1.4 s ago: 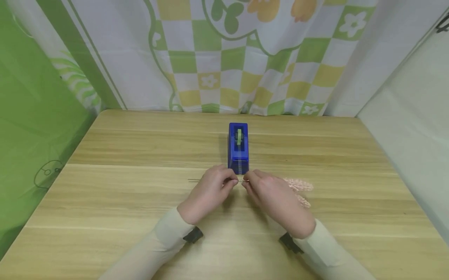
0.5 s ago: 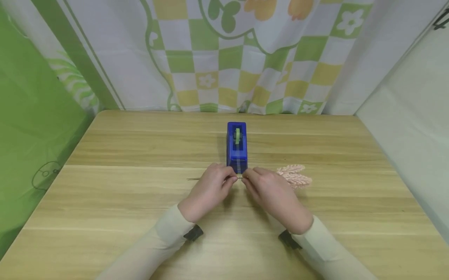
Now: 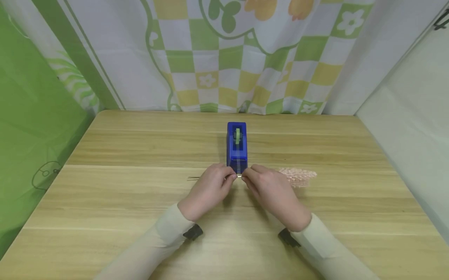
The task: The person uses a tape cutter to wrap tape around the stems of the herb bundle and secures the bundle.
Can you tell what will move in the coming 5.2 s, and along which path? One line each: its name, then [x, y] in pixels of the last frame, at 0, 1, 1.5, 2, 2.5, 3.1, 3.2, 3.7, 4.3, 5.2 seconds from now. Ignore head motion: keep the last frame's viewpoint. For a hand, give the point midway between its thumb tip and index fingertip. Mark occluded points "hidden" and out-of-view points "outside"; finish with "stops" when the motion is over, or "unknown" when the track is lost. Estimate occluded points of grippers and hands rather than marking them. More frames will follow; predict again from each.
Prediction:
pink dried herb bundle: [292, 177] [291, 176] [290, 175] [289, 173] [289, 173] [285, 172] [285, 172] [283, 170] [282, 170] [282, 166]
left hand: [239, 178] [239, 176] [240, 175] [239, 173] [240, 173] [240, 173] [241, 173] [237, 168] [238, 156] [238, 157]
right hand: [247, 178] [248, 176] [247, 175] [247, 174] [243, 175] [240, 168] stops

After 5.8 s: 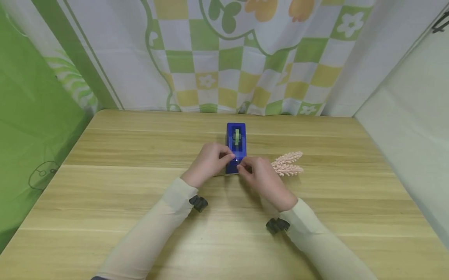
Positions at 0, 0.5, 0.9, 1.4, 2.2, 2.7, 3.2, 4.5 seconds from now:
pink dried herb bundle: [281, 166] [281, 167] [285, 170] [289, 173] [292, 176] [293, 176] [293, 177] [295, 182]
left hand: [237, 158] [237, 158] [233, 160] [241, 176] stops

